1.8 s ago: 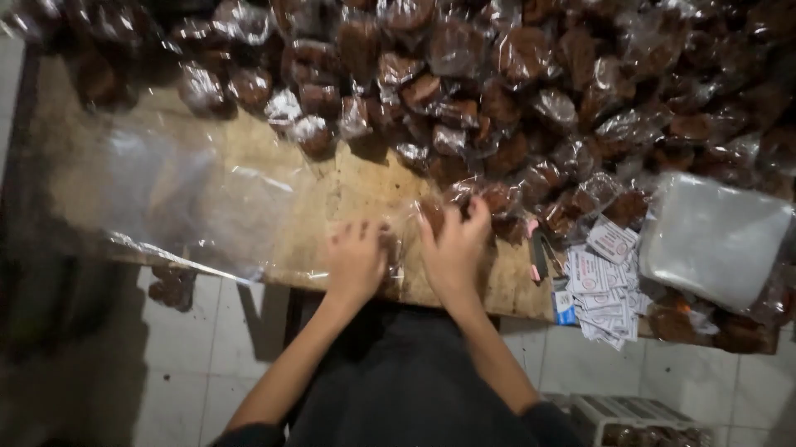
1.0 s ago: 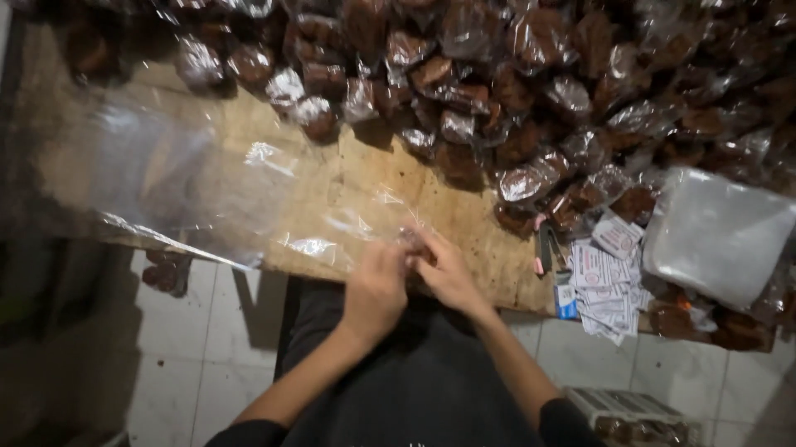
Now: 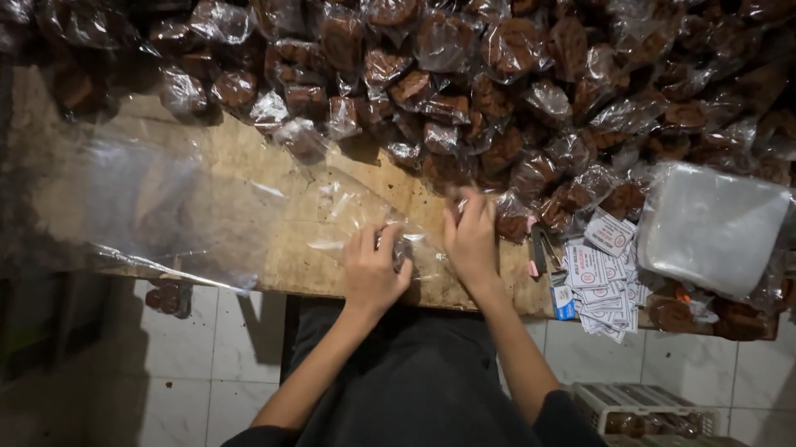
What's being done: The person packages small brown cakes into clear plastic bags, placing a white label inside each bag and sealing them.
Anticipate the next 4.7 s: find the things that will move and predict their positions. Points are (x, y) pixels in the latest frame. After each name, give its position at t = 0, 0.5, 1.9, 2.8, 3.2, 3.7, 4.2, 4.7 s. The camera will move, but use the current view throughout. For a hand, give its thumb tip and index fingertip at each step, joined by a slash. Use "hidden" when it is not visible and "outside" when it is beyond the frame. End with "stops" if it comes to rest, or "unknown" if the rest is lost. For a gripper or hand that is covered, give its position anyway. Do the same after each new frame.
clear plastic bag: (367, 230) (353, 220) (374, 231) stops
wrapped brown cake: (391, 248) (372, 239) (366, 240) stops
wrapped brown cake: (448, 176) (446, 201) (458, 261) (449, 275) (436, 287) (446, 285) (446, 282) (457, 276)
pink and black stapler: (537, 248) (537, 248) (537, 248) (537, 248) (537, 248) (537, 248) (529, 237) (501, 257)
left hand: (403, 259)/(400, 228) (390, 251)/(381, 216) (482, 262)/(459, 234) (445, 246)/(449, 250) (448, 245)/(449, 240) (454, 278)/(441, 262) (447, 267)/(451, 259) (454, 270)/(447, 269)
right hand: (444, 213)/(458, 192) (430, 210)/(446, 176) (478, 234)/(441, 238) (449, 269)/(444, 255) (437, 284)/(435, 284) (456, 253)/(453, 276) (520, 243)/(537, 233) (497, 244)/(472, 252)

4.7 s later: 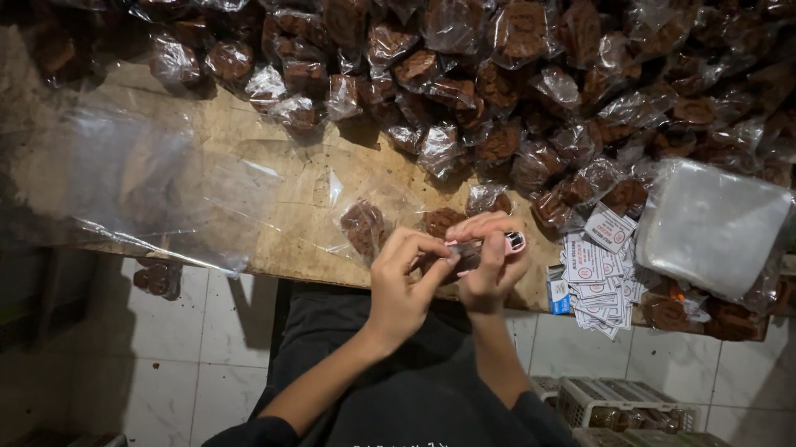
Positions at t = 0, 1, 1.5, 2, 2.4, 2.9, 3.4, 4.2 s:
clear plastic bag: (373, 214) (373, 214) (367, 211) (364, 221) (366, 218) (371, 216) (368, 214) (360, 205)
wrapped brown cake: (363, 225) (363, 225) (352, 217) (341, 219) (347, 218) (346, 215) (349, 216) (348, 209)
wrapped brown cake: (460, 261) (431, 225) (451, 233) (408, 259) (404, 274) (422, 256) (405, 217) (388, 212)
pink and black stapler: (504, 243) (519, 220) stops
left hand: (454, 256)/(447, 255) (354, 247)/(357, 237) (386, 222)/(376, 177) (392, 231)/(370, 184) (386, 231)/(382, 189) (380, 235)/(371, 192) (392, 225)/(391, 188) (379, 228)/(396, 206)
right hand: (500, 230)/(473, 238) (453, 229)/(434, 195) (437, 242)/(451, 214) (410, 258)/(391, 237) (410, 293)/(388, 263) (412, 276)/(408, 248) (392, 221)/(413, 206) (408, 219)/(407, 216)

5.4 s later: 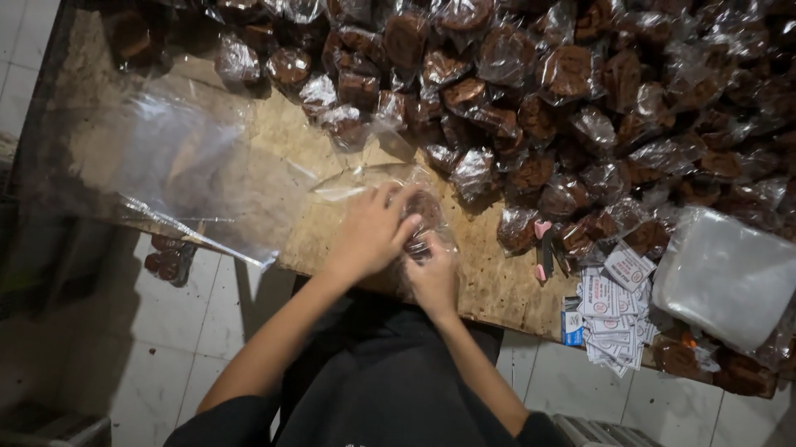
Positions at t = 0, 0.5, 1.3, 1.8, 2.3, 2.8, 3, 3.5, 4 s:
clear plastic bag: (392, 214) (398, 219) (403, 202) (399, 217) (396, 206) (395, 205) (393, 206) (409, 257) (422, 235)
wrapped brown cake: hidden hidden (387, 216) (378, 209) (381, 206) (385, 209) (374, 209) (359, 208) (370, 197)
wrapped brown cake: (420, 211) (423, 210) (423, 203) (410, 199) (415, 195) (419, 191) (412, 191) (390, 192) hidden
wrapped brown cake: (563, 197) (563, 197) (532, 175) (489, 228) (429, 247) (419, 243) (410, 216) hidden hidden
left hand: (419, 219)/(421, 188) (425, 224)/(433, 189) (419, 254)/(434, 219) (413, 240)/(433, 207) (407, 258)/(408, 249) (408, 278)/(383, 263) (402, 292)/(396, 295) (403, 241)/(397, 243) (423, 208)/(423, 174)
right hand: (399, 258)/(408, 246) (401, 278)/(400, 265) (506, 178)/(543, 166) (463, 241)/(489, 206) (417, 245)/(425, 216) (407, 269)/(412, 234) (411, 244)/(397, 219) (384, 273)/(406, 215) (407, 199)/(429, 192)

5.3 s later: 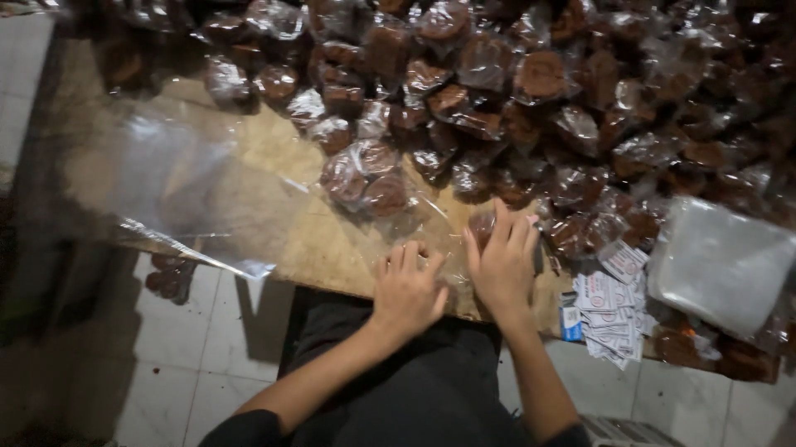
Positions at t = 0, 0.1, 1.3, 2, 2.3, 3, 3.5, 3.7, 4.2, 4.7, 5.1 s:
clear plastic bag: (392, 217) (389, 224) (394, 235) (395, 236) (404, 231) (402, 237) (399, 238) (399, 245) (401, 236) (413, 231) (419, 235)
wrapped brown cake: (343, 181) (339, 183) (341, 199) (342, 200) (345, 195) (344, 198) (344, 196) (344, 199) (347, 206) (356, 214) (368, 216)
wrapped brown cake: (376, 158) (372, 160) (376, 176) (375, 177) (379, 171) (381, 175) (379, 172) (379, 174) (377, 180) (378, 180) (389, 182)
wrapped brown cake: (387, 195) (381, 197) hidden (385, 211) (389, 207) (389, 208) (391, 205) (391, 209) (394, 211) (398, 208) (413, 211)
wrapped brown cake: (488, 228) (493, 249) (402, 253) (392, 243) (394, 252) (397, 255) (396, 255) (397, 259) (391, 251) (407, 247) (411, 253)
wrapped brown cake: (471, 181) (471, 181) (471, 181) (471, 181) (465, 196) (440, 179) (460, 186) (476, 196) stops
wrapped brown cake: hidden hidden hidden hidden hidden hidden hidden (500, 177) (478, 321) (466, 257) (444, 226)
left hand: (443, 284)/(436, 264) (439, 288)/(436, 280) (390, 239)/(400, 200) (396, 245)/(404, 206) (398, 246)/(408, 206) (397, 246)/(407, 207) (397, 243)/(407, 204) (397, 245)/(408, 202) (463, 299)/(478, 263) (494, 286)/(507, 260) (493, 302)/(505, 275)
right hand: (462, 230)/(496, 201) (471, 264)/(492, 236) (391, 272)/(402, 222) (462, 300)/(447, 324) (435, 213)/(455, 190) (450, 193)/(447, 165) (455, 202)/(466, 167) (481, 187)/(514, 148) (489, 317)/(477, 293) (459, 238)/(469, 235) (447, 240)/(466, 222)

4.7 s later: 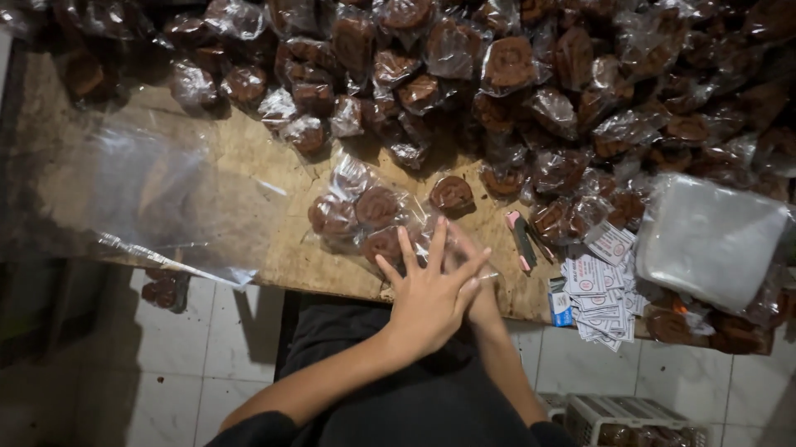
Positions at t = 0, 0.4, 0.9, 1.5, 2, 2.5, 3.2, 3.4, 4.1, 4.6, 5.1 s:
clear plastic bag: (392, 230) (401, 233) (405, 223) (416, 230) (401, 227) (382, 213) (369, 215) (369, 219) (383, 233) (400, 239) (398, 234)
wrapped brown cake: (332, 216) (346, 218) (343, 215) (344, 212) (333, 203) (320, 192) (315, 192) (305, 195) (326, 220) (337, 222) (333, 239)
wrapped brown cake: (352, 180) (365, 181) (364, 179) (367, 181) (359, 174) (350, 161) (344, 162) (334, 162) (349, 184) (361, 191) hidden
wrapped brown cake: (376, 207) (391, 209) (388, 206) (380, 204) (374, 203) (359, 194) (354, 195) (345, 198) (368, 213) hidden hidden
wrapped brown cake: (386, 247) (391, 252) hidden hidden hidden (362, 231) (360, 232) (352, 235) (376, 253) hidden hidden
wrapped brown cake: (448, 252) (426, 221) (424, 209) (423, 212) (411, 211) (400, 200) (399, 202) (389, 205) (406, 215) hidden hidden
white printed label: hidden hidden hidden hidden (625, 249) (617, 245) (504, 240) (484, 275) (423, 239) (405, 222) (406, 224)
left hand: (476, 280)/(489, 253) (476, 297)/(489, 268) (415, 239)/(433, 203) (413, 255)/(435, 219) (404, 254)/(421, 218) (462, 266)/(485, 233) (499, 251)/(465, 269) (440, 290)/(426, 255) (477, 285)/(475, 283) (409, 249)/(419, 218) (417, 244)/(427, 197)
right hand: (439, 234)/(449, 229) (430, 235)/(448, 216) (435, 237)/(444, 213) (441, 262)/(442, 233) (596, 259)/(624, 228) (623, 244)/(633, 241) (516, 251)/(520, 245) (510, 277)/(509, 272) (452, 252)/(441, 256) (427, 256)/(444, 226) (497, 219)/(459, 207)

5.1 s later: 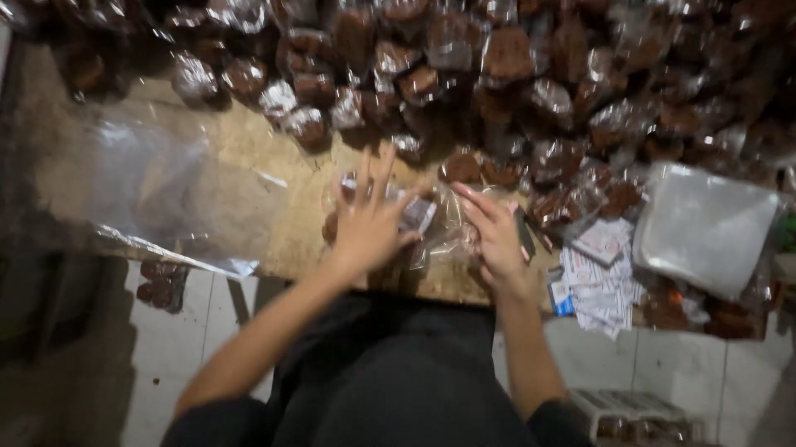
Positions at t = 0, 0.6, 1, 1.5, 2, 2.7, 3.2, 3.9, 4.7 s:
clear plastic bag: (400, 221) (425, 216) (426, 253) (453, 242) (436, 241) (437, 260) (437, 271) (433, 271) hidden
wrapped brown cake: (336, 226) hidden hidden hidden hidden (418, 294) (425, 309) (428, 304) hidden
pink and black stapler: (521, 232) (521, 232) (521, 232) hidden hidden (502, 226) (467, 197) (463, 188) (476, 227)
white printed label: (408, 211) (416, 243) (418, 262) (419, 253) (420, 244) (427, 248) (441, 259) (438, 255) hidden
left hand: (419, 231)/(430, 185) (438, 179)/(437, 215) (462, 191)/(456, 192) (453, 214)/(458, 192) (454, 187)/(450, 178) (437, 221)/(424, 224) (446, 233)/(436, 215) (444, 243)/(422, 213) (293, 195)/(290, 194)
right hand: (500, 203)/(460, 194) (434, 233)/(450, 202) (439, 242)/(433, 236) (478, 211)/(470, 233) (453, 215)/(454, 223) (499, 232)/(509, 212) (461, 180)/(447, 201) (479, 169)/(445, 197) (504, 52)/(545, 30)

